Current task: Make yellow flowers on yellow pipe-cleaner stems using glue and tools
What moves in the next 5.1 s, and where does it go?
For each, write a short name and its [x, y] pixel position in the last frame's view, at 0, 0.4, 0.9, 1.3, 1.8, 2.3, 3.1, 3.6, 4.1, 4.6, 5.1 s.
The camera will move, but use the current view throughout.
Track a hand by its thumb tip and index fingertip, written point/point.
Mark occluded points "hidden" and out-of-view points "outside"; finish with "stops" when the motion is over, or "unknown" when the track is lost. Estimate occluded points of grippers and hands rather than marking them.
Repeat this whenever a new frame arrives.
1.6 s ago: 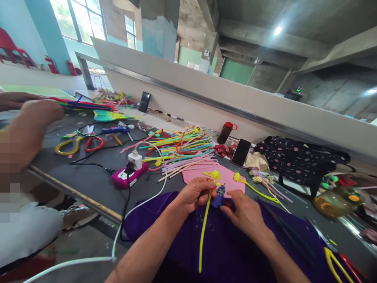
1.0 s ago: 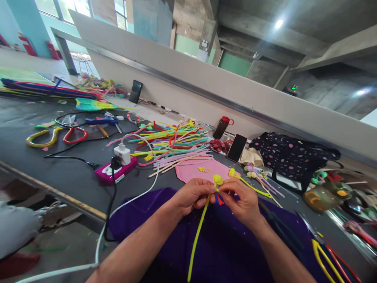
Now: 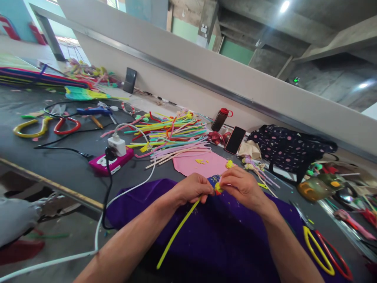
yellow pipe-cleaner flower on stem: [217, 188] [217, 189] [217, 189] [217, 188] [217, 182] [219, 187] [206, 160] [207, 165] [206, 171] [204, 172] [210, 167]
left hand: [214, 193]/[213, 198] [215, 194]/[212, 198] [215, 193]/[213, 198] [216, 192]/[213, 196] [216, 186]/[214, 192] [213, 190]/[214, 196] [207, 167]/[209, 170] [209, 172]/[211, 167] [211, 179]/[212, 161] [210, 179]/[209, 169] [211, 178]/[213, 169]
right hand: [222, 187]/[220, 188] [221, 188]/[220, 190] [222, 186]/[220, 188] [221, 185]/[220, 188] [229, 180]/[220, 175] [222, 194]/[215, 188] [210, 179]/[208, 179] [211, 180]/[211, 184] [211, 187]/[212, 190] [211, 188]/[212, 193] [215, 185]/[216, 190]

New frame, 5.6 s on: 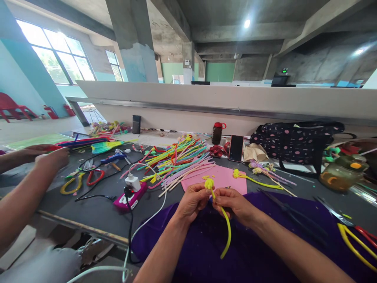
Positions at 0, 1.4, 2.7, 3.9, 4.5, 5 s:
yellow pipe-cleaner flower on stem: [210, 185] [213, 187] [206, 182] [192, 173] stops
left hand: [211, 191]/[213, 191] [214, 199]/[217, 184] [211, 188]/[209, 193] [195, 180]/[196, 181] stops
right hand: [215, 200]/[216, 204] [220, 203]/[219, 208] [213, 196]/[212, 203] [212, 177]/[208, 178] [214, 172]/[211, 173] [214, 174]/[212, 176]

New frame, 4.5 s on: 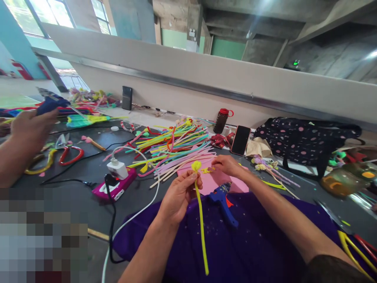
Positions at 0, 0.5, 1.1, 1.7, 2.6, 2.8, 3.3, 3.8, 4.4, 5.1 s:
yellow pipe-cleaner flower on stem: [196, 167] [196, 166] [197, 167] [203, 169] [208, 174] [209, 174] [204, 172] [206, 174] [203, 174] [202, 173]
small yellow pipe-cleaner piece: [208, 170] [207, 171] [204, 171] [211, 175] [215, 183] [215, 183] [215, 183] [216, 184] hidden hidden
left hand: [197, 175]/[198, 177] [199, 176]/[197, 177] [198, 176]/[198, 179] [206, 180]/[204, 182] [212, 182]/[213, 189] [213, 182]/[214, 191] [207, 180]/[212, 181] [212, 185]/[213, 189] [214, 188]/[213, 193] [215, 188]/[212, 195]
right hand: [215, 165]/[211, 165] [214, 167]/[212, 168] [206, 169]/[207, 170] [215, 178]/[214, 175] [216, 185]/[216, 181] [216, 184]/[217, 181] [228, 179]/[227, 178] [218, 188]/[218, 182] [216, 191]/[216, 189] [218, 190]/[217, 194]

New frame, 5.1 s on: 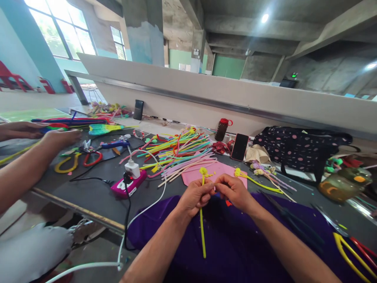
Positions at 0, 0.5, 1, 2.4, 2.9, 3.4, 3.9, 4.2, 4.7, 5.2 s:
blue hot glue gun: [223, 200] [223, 200] [223, 200] [223, 200] [223, 200] [220, 197] [235, 185] [239, 184] [231, 191] [229, 191]
small yellow pipe-cleaner piece: hidden [217, 186] [218, 187] [215, 187] [215, 186] [208, 175] [207, 177] [207, 177] [206, 177] hidden
left hand: [214, 184]/[212, 191] [215, 185]/[213, 191] [216, 186]/[215, 191] [215, 184]/[214, 193] [215, 183]/[214, 191] [210, 179]/[208, 184] [206, 181]/[206, 186] [207, 182]/[207, 187] stops
right hand: [217, 186]/[216, 190] [218, 187]/[219, 189] [219, 185]/[218, 189] [217, 187]/[217, 187] [217, 186]/[217, 186] [221, 209]/[230, 208] [234, 193]/[230, 192] [242, 193]/[228, 189] [233, 206]/[222, 202] [230, 206]/[223, 209]

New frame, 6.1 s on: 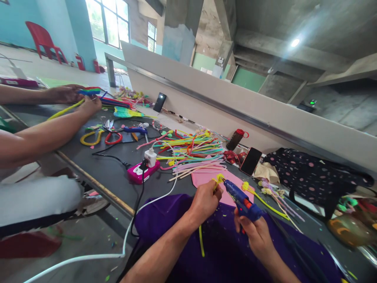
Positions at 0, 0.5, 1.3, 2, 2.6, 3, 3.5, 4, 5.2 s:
yellow pipe-cleaner flower on stem: [219, 179] [219, 179] [218, 178] [218, 179] [219, 180] [220, 180] [220, 179] [216, 176] [247, 193]
blue hot glue gun: [242, 200] [239, 200] [238, 201] [236, 201] [237, 201] [238, 201] [242, 203] [226, 203] [229, 189]
small yellow pipe-cleaner piece: hidden hidden hidden hidden hidden hidden hidden [222, 183] [255, 189]
left hand: [220, 189]/[219, 196] [219, 190]/[218, 197] [218, 188]/[218, 196] [217, 189]/[218, 196] [218, 188]/[218, 195] [218, 185]/[217, 193] [216, 184]/[216, 191] [225, 189]/[221, 197] [243, 198]/[238, 212]
right hand: [241, 218]/[234, 220] [238, 218]/[233, 221] [238, 218]/[232, 220] [237, 219]/[232, 223] [237, 218]/[233, 222] [238, 218]/[234, 223] [243, 221]/[235, 223] [231, 211]/[232, 204] [259, 189]/[257, 190]

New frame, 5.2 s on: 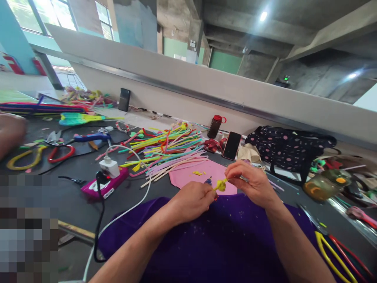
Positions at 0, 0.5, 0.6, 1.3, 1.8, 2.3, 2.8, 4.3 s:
yellow pipe-cleaner flower on stem: [220, 186] [218, 189] [217, 188] [215, 187] [213, 192] [213, 192] [213, 192] [214, 178]
small yellow pipe-cleaner piece: [226, 180] [220, 180] [218, 180] [218, 182] hidden hidden hidden hidden
left hand: [215, 192]/[213, 208] [213, 193]/[216, 204] [212, 192]/[214, 202] [207, 190]/[211, 192] [207, 192]/[210, 196] [207, 192]/[209, 196] [207, 190]/[210, 194] [210, 182]/[212, 176]
right hand: [230, 179]/[228, 180] [223, 178]/[221, 181] [220, 179]/[220, 182] [221, 182]/[220, 184] [217, 186]/[215, 188] [216, 188]/[214, 190] [216, 188]/[215, 190] [213, 188]/[212, 170]

